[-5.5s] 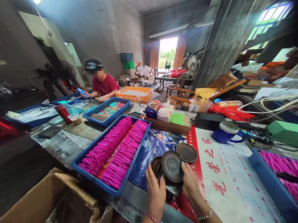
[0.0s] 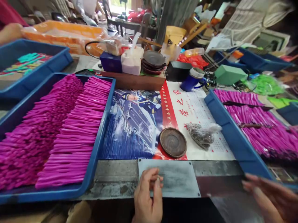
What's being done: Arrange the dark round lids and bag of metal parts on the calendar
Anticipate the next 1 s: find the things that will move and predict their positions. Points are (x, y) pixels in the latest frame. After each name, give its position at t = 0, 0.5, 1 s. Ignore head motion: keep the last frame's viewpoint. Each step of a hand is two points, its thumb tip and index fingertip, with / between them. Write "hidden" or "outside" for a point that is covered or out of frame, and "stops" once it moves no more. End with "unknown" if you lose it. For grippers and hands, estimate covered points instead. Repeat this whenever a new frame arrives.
dark brown round lid: (173, 142) (159, 150) (136, 164)
clear bag of metal parts: (202, 135) (187, 142) (163, 150)
left hand: (154, 180)/(155, 169) (146, 155)/(143, 143) (121, 161)/(125, 154)

